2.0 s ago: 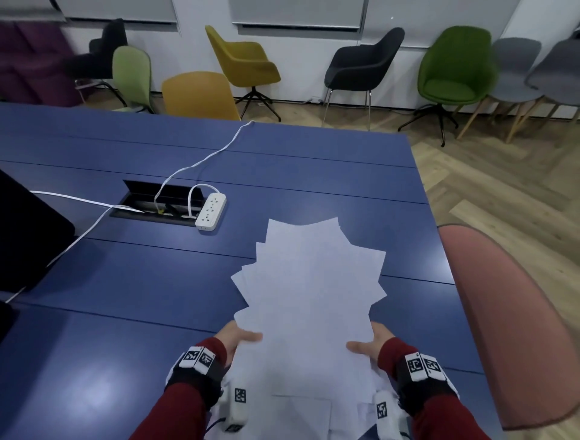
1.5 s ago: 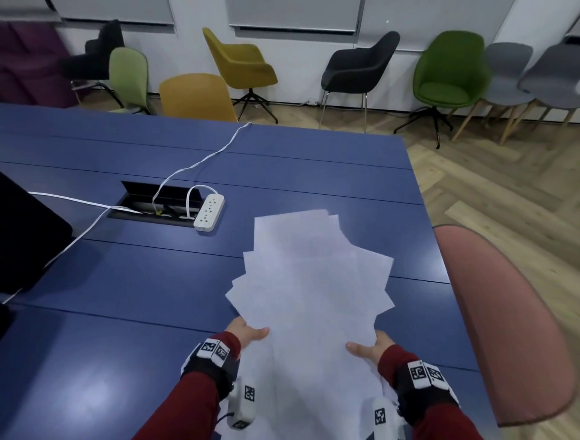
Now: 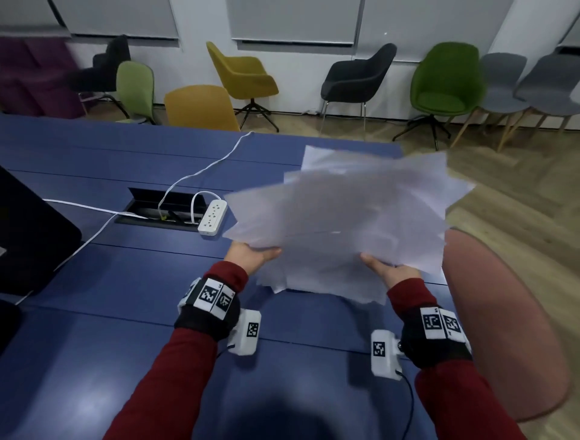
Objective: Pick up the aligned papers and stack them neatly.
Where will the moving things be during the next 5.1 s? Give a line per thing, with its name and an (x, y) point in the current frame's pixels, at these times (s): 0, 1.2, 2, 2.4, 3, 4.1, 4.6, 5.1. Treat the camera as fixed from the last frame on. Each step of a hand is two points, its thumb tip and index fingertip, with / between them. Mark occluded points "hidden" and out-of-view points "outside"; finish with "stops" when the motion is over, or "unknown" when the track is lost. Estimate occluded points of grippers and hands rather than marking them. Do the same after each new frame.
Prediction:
stack of white papers: (340, 225) (355, 229) (356, 229) (361, 233) (357, 241) (365, 228) (368, 235) (342, 247)
left hand: (277, 252)/(269, 242) (289, 230)/(281, 225) (276, 247)/(276, 222) (297, 286)/(286, 211) (296, 283)/(298, 245) (305, 254)/(302, 224) (295, 247)/(288, 218) (290, 254)/(289, 229)
right hand: (365, 252)/(385, 268) (373, 246)/(380, 260) (387, 243)/(400, 253) (390, 246)/(405, 255) (390, 253)/(414, 267) (380, 248)/(394, 252) (448, 231)/(441, 238) (424, 243)/(417, 225)

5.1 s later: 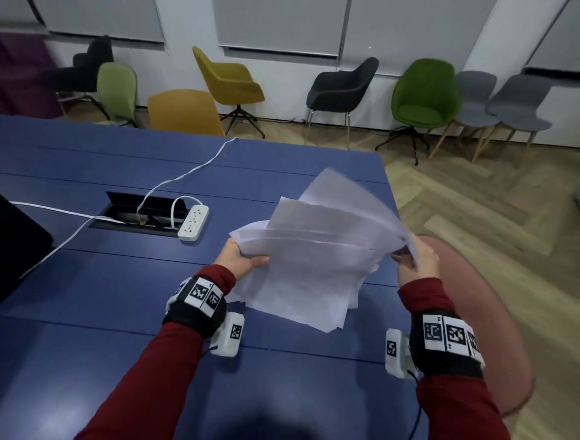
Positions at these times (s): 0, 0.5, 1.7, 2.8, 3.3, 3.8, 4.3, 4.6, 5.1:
stack of white papers: (319, 252) (315, 265) (322, 254) (306, 261) (305, 251) (304, 234) (320, 241) (316, 227) (317, 233)
left hand: (269, 260)/(268, 235) (267, 265)/(267, 246) (223, 250)/(231, 244) (265, 287)/(255, 254) (258, 258)/(254, 248) (259, 250)/(252, 237) (278, 250)/(270, 237) (273, 227)/(269, 215) (279, 238)/(275, 233)
right hand: (396, 249)/(390, 231) (342, 279)/(346, 272) (355, 257)/(383, 279) (345, 255)/(340, 263) (345, 245)/(344, 252) (331, 269)/(333, 263) (344, 251)/(354, 248) (346, 251)/(353, 241) (352, 246)/(337, 251)

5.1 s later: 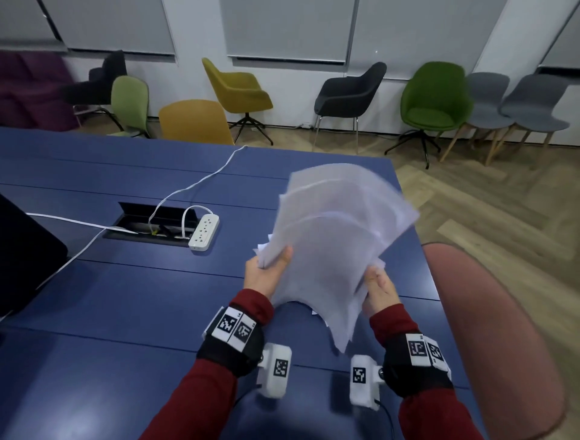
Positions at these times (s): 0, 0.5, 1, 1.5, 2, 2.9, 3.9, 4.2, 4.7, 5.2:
stack of white papers: (331, 245) (326, 261) (322, 250) (330, 251) (322, 265) (324, 284) (329, 281) (332, 281) (319, 292) (324, 292)
left hand: (292, 250)/(287, 245) (297, 258)/(289, 243) (267, 207)/(266, 222) (279, 196)/(257, 193) (276, 196)/(271, 211) (297, 250)/(281, 246) (292, 249)/(291, 241) (297, 258)/(297, 259) (281, 252)/(269, 257) (286, 245)/(279, 275)
right hand: (368, 258)/(351, 263) (339, 285)/(345, 263) (339, 268)/(356, 262) (333, 265)/(346, 269) (334, 275)/(341, 270) (368, 291)/(370, 281) (366, 271)/(366, 270) (365, 274)/(369, 293) (370, 244)/(372, 277) (373, 238)/(372, 268)

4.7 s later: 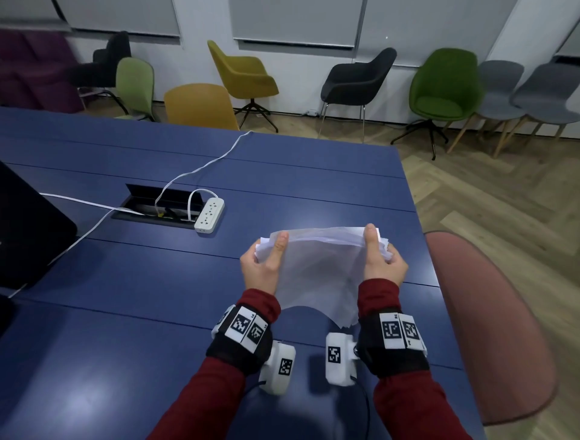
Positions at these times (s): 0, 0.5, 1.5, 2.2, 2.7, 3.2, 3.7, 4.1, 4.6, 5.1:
stack of white papers: (322, 270) (326, 270) (319, 267) (319, 270) (336, 259) (316, 291) (313, 276) (317, 263) (315, 297) (314, 283)
left hand: (287, 230)/(274, 237) (291, 225)/(283, 254) (289, 223)/(281, 240) (292, 235)/(286, 239) (315, 235)/(311, 230) (337, 269)/(314, 248) (280, 235)/(275, 229) (265, 253)/(260, 247) (275, 291)/(266, 280) (293, 259)/(294, 257)
right hand: (372, 226)/(374, 258) (376, 220)/(374, 249) (374, 235)/(373, 235) (375, 230)/(374, 222) (369, 247)/(367, 254) (347, 286)/(348, 289) (393, 282)/(397, 300) (367, 279)/(370, 268) (364, 285)/(364, 283) (332, 263)/(329, 262)

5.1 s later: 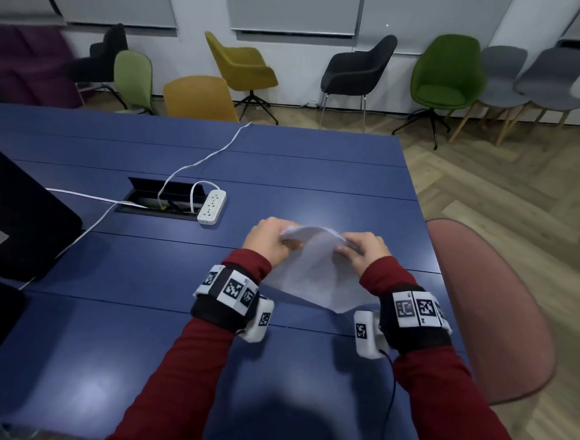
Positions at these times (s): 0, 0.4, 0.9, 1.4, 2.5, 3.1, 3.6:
stack of white papers: (317, 269) (324, 248) (328, 262) (327, 269) (331, 240) (314, 277) (312, 280)
left hand: (296, 246)/(297, 244) (259, 219)/(255, 216) (304, 236)/(296, 216) (304, 253)/(303, 245) (291, 259)/(292, 260) (275, 301)/(273, 313) (265, 329)/(266, 320)
right hand: (334, 249)/(331, 249) (362, 240)/(355, 232) (359, 245)/(361, 242) (359, 248)/(357, 244) (365, 236)/(367, 233) (341, 308)/(344, 307) (357, 326)/(352, 320)

